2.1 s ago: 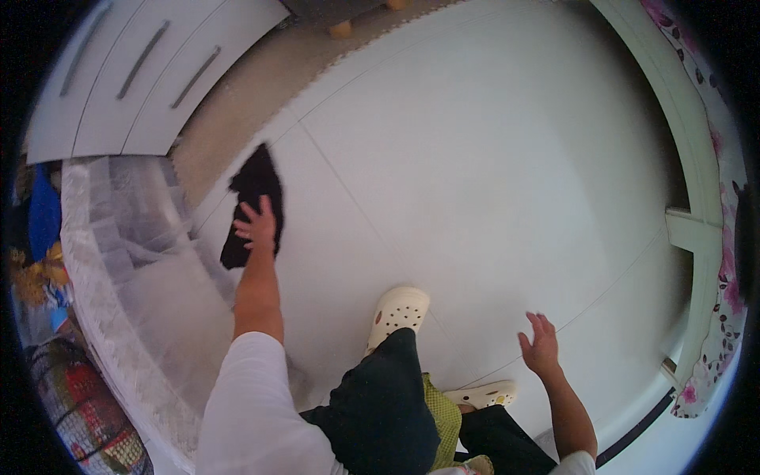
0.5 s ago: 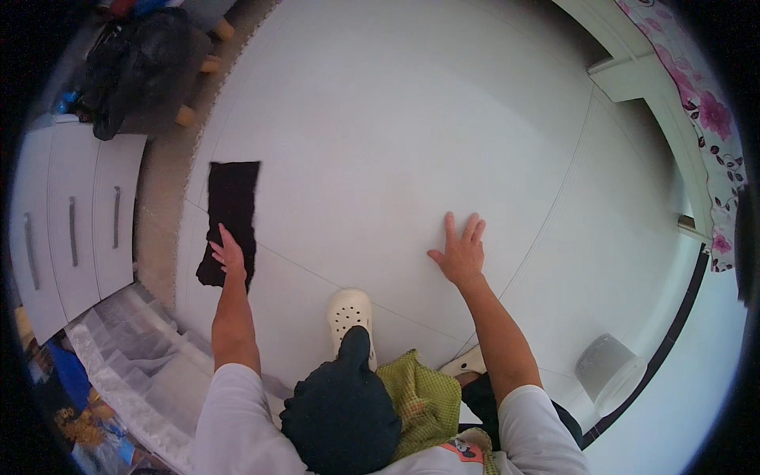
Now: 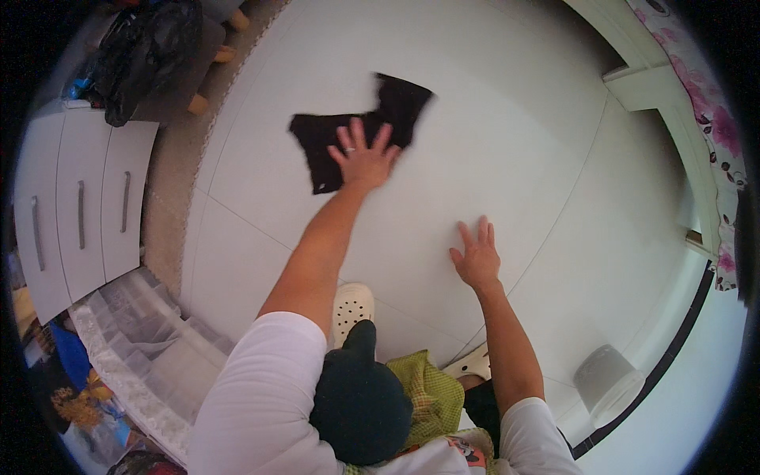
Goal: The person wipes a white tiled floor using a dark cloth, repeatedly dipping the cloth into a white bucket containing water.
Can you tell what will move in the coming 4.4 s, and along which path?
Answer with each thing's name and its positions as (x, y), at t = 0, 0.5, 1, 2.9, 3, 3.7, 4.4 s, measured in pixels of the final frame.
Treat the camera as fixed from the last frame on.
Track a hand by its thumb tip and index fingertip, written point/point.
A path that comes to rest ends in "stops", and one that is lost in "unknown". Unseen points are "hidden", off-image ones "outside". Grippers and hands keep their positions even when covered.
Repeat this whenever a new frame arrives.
dark cleaning cloth: (360, 132) (486, 208) (331, 264) (573, 345) (574, 339) (451, 131) (558, 364)
left hand: (396, 152)/(386, 129) (485, 219)/(494, 193) (283, 269)/(283, 265) (318, 261)/(316, 262) (318, 261)/(316, 263) (331, 267)/(331, 269) (350, 255)/(347, 255)
right hand: (456, 251)/(468, 222) (523, 242)/(557, 236) (314, 288)/(306, 271) (581, 335)/(588, 333) (584, 334)/(589, 333) (417, 141)/(426, 124) (564, 358)/(569, 359)

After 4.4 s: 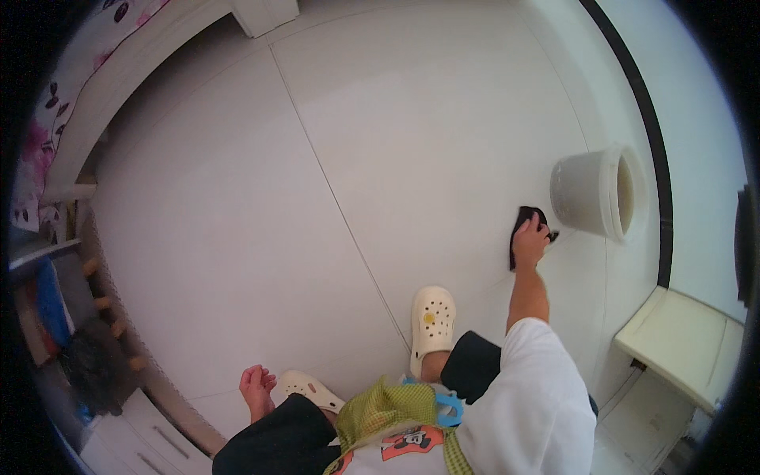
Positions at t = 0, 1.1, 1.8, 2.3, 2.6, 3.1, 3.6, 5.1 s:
dark cleaning cloth: (530, 234) (527, 262) (525, 252) (539, 236) (382, 297) (346, 416) (347, 271) hidden
left hand: (257, 367)/(259, 367) (225, 402)/(226, 403) (166, 428)/(170, 428) (142, 433)/(143, 427) (144, 429)/(143, 419) outside outside (113, 445)/(115, 440)
right hand: (527, 223)/(535, 216) (515, 278)/(512, 259) (516, 261)/(519, 248) (548, 219)/(540, 208) (402, 303)/(385, 305) (358, 430)/(354, 431) (341, 280)/(329, 264) (500, 336)/(501, 322)

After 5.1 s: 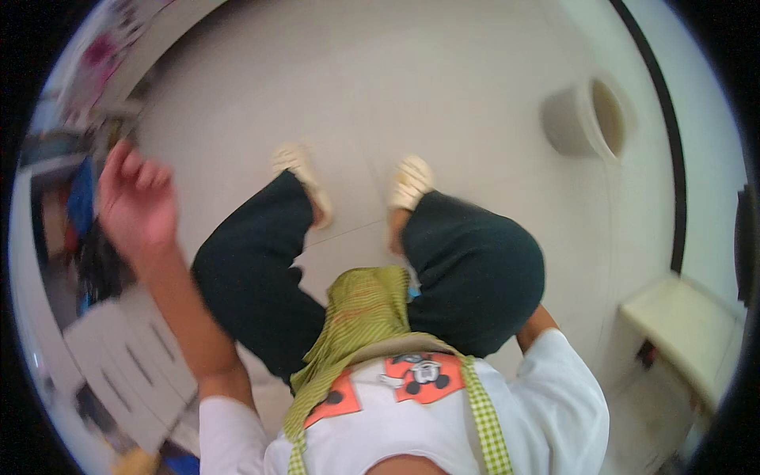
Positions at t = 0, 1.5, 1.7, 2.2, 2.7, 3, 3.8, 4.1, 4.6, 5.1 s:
dark cleaning cloth: hidden (504, 178) (522, 166) (456, 92) (528, 204) (435, 230) (531, 228) (486, 228) (551, 231) (460, 225)
left hand: (113, 160)/(122, 146) (143, 148)/(156, 140) (147, 148)/(161, 142) (144, 164)/(157, 159) (137, 162)/(149, 153) (144, 162)/(155, 156) (156, 146)/(170, 141) (154, 142)/(170, 138) (148, 148)/(163, 144) (142, 154)/(157, 148)
right hand: (488, 238)/(490, 226) (500, 178)/(501, 166) (530, 160)/(533, 151) (447, 92)/(445, 79) (529, 203)/(530, 191) (426, 238)/(416, 227) (523, 233)/(528, 218) (479, 239)/(476, 226) (546, 229)/(545, 217) (457, 239)/(447, 225)

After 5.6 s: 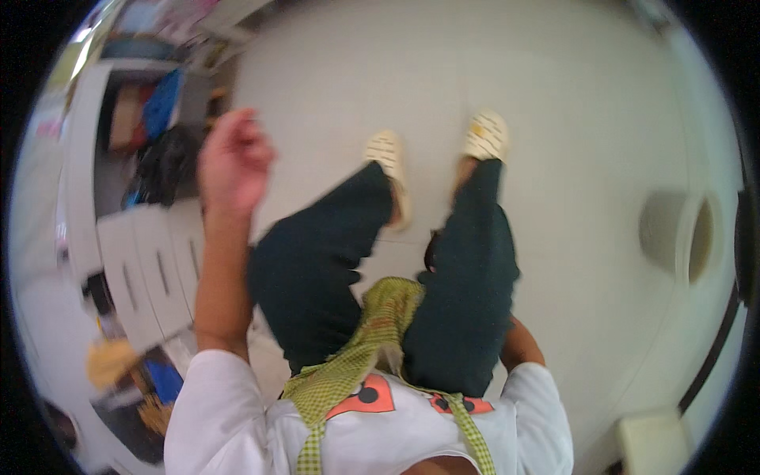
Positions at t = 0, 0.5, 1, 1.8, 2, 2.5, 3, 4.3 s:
dark cleaning cloth: (433, 251) (628, 237) (617, 134) (333, 245) (331, 258) (338, 193) (416, 135) (407, 123)
left hand: (235, 115)/(246, 115) (345, 277)/(346, 278) (329, 240)/(334, 243) (321, 258)/(312, 255) (336, 253)/(318, 255) (356, 181)/(331, 177) (402, 174)/(397, 156) (370, 226)/(368, 212)
right hand: (461, 266)/(449, 253) (641, 235)/(639, 216) (635, 114)/(617, 81) (414, 160)/(413, 147) (456, 155)/(456, 154) (474, 143)/(473, 142) (410, 157)/(399, 140) (395, 150)/(386, 131)

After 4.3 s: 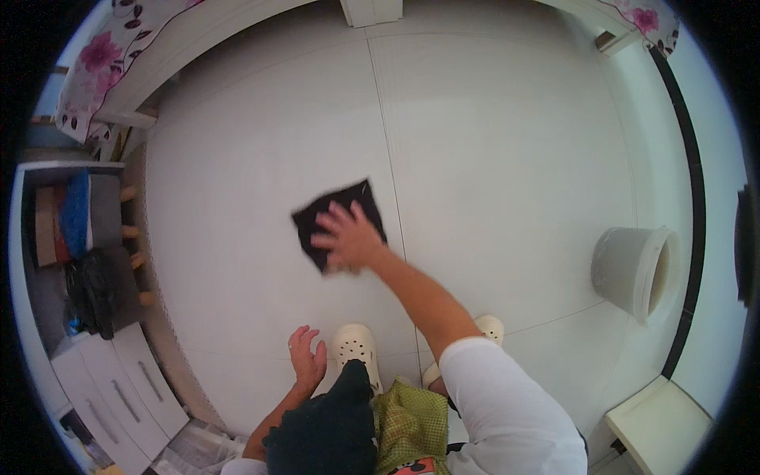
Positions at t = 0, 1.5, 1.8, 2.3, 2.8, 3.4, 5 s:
dark cleaning cloth: (340, 226) (440, 258) (291, 227) (560, 187) (332, 260) (233, 298) (253, 349)
left hand: (322, 345)/(316, 333) (320, 331)/(319, 323) (314, 328)/(315, 322) (308, 331)/(307, 327) (316, 315)/(312, 300) (250, 287)/(225, 290) (262, 337)/(247, 334)
right hand: (331, 261)/(317, 239) (427, 287)/(420, 266) (285, 258)/(272, 244) (545, 172)/(560, 163) (333, 297)/(313, 277) (446, 266)/(448, 240) (443, 264)/(445, 238)

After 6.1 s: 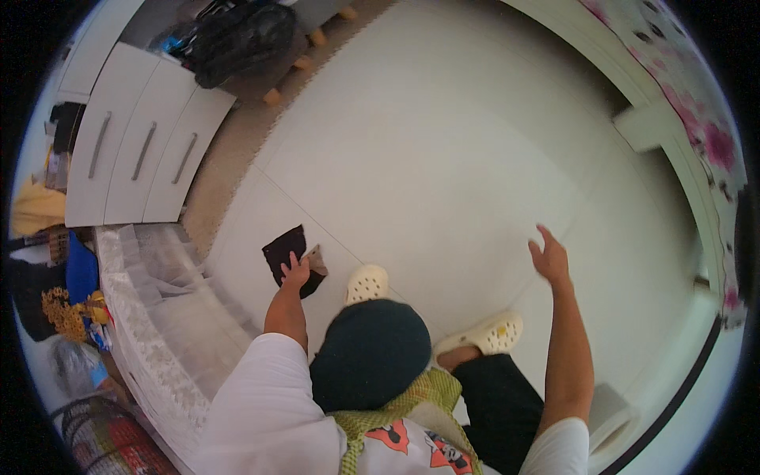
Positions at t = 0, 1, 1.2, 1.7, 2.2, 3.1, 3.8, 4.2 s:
dark cleaning cloth: (294, 261) (445, 132) (437, 135) (333, 111) (303, 172) (273, 215) (286, 225) (261, 298)
left hand: (313, 260)/(301, 252) (450, 151)/(456, 138) (437, 154)/(447, 133) (331, 123)/(333, 98) (309, 188)/(302, 161) (278, 213)/(265, 207) (296, 228)/(286, 216) (251, 288)/(250, 296)
right hand: (530, 247)/(537, 229) (489, 278)/(509, 254) (489, 278)/(508, 254) (489, 280)/(509, 256) (491, 278)/(513, 255) (494, 275)/(511, 250) (502, 275)/(518, 251) (508, 272)/(525, 248)

